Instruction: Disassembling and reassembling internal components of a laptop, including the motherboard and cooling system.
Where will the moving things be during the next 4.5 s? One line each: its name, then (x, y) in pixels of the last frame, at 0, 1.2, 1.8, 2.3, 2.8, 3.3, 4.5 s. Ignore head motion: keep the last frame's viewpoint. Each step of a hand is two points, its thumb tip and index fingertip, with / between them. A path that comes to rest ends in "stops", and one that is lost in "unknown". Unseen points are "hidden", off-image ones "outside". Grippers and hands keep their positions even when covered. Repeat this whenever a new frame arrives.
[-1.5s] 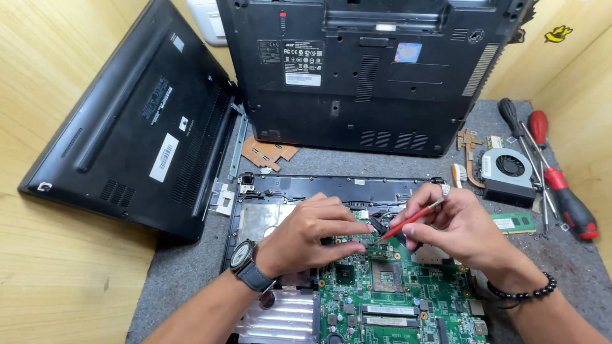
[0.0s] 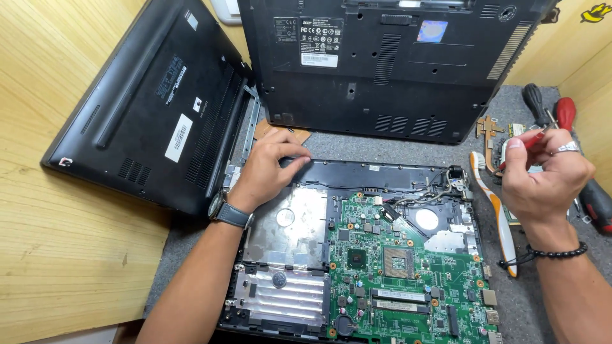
small red precision screwdriver: (529, 141) (523, 193) (420, 221) (397, 220) (398, 218) (401, 218) (376, 226)
left hand: (309, 157)/(311, 158) (301, 153)/(307, 150) (358, 233)/(364, 217) (360, 234)/(358, 230) (358, 226)/(358, 227) (357, 222)/(359, 223) (352, 223)/(354, 223)
right hand: (518, 139)/(520, 143) (510, 202)/(516, 205) (420, 226)/(404, 226) (409, 225)/(393, 222) (408, 223)/(393, 220) (410, 224)/(395, 219) (389, 240)/(376, 229)

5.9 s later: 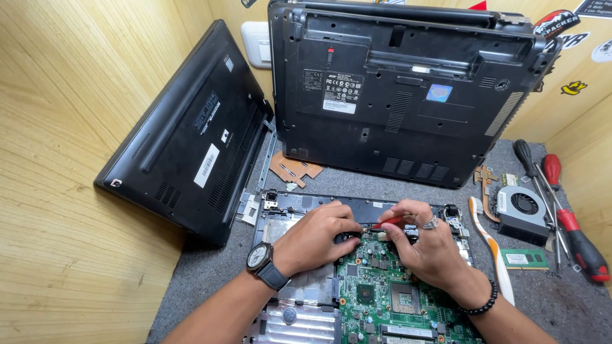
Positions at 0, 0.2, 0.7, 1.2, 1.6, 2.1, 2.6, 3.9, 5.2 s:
small red precision screwdriver: (393, 222) (392, 222) (398, 214) (396, 217) (392, 221) (390, 222) (388, 220) (382, 216) (382, 207)
left hand: (359, 241)/(361, 232) (359, 242)/(362, 232) (365, 239)/(366, 225) (359, 230)/(360, 229) (357, 231)/(356, 232) (356, 234)/(356, 231) (358, 241)/(361, 232) (367, 234)/(384, 223) (365, 236)/(388, 218)
right hand: (384, 228)/(395, 211) (383, 230)/(391, 211) (397, 218)/(415, 208) (394, 220)/(411, 212) (387, 223)/(403, 216) (387, 225)/(401, 219) (383, 220)/(387, 208) (367, 220)/(373, 222) (380, 216)/(375, 228)

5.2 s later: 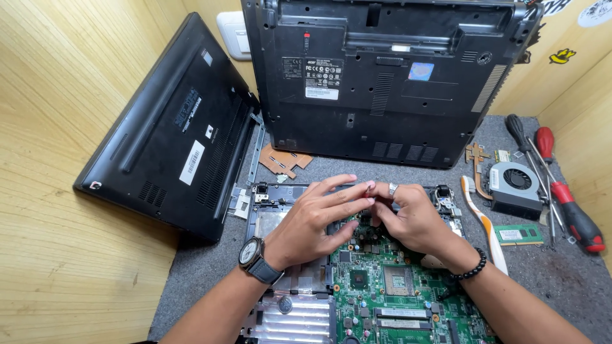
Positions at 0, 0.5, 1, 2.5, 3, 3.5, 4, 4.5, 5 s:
right hand: (369, 202)/(364, 214) (358, 202)/(358, 203) (360, 205)/(360, 205) (368, 206)/(370, 211) (368, 209)/(364, 215) (364, 198)/(365, 203) (360, 202)/(360, 206) (361, 201)/(359, 205) (357, 205)/(357, 203)

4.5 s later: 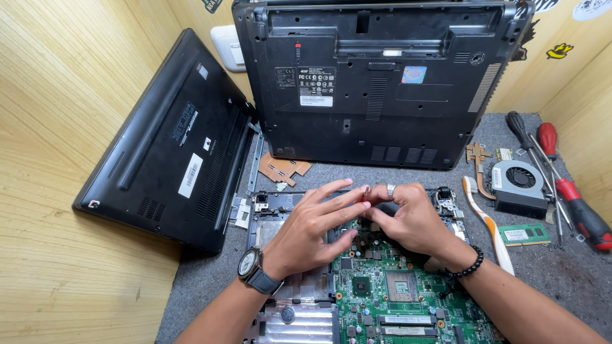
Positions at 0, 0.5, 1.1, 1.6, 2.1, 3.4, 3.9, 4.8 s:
small red precision screwdriver: (365, 197) (362, 199) (362, 200) (364, 204) (363, 204) (358, 205) (356, 205) (344, 179)
left hand: (353, 232)/(372, 205) (352, 230)/(371, 207) (354, 233)/(373, 209) (356, 235)/(378, 214) (358, 236)/(376, 211) (357, 231)/(377, 217) (334, 206)/(339, 201) (334, 219)/(343, 203)
right hand: (359, 206)/(357, 211) (354, 211)/(355, 209) (358, 210)/(351, 204) (357, 215)/(362, 215) (365, 211)/(358, 215) (360, 212)/(354, 214) (351, 214)/(351, 215) (352, 219)/(343, 186)

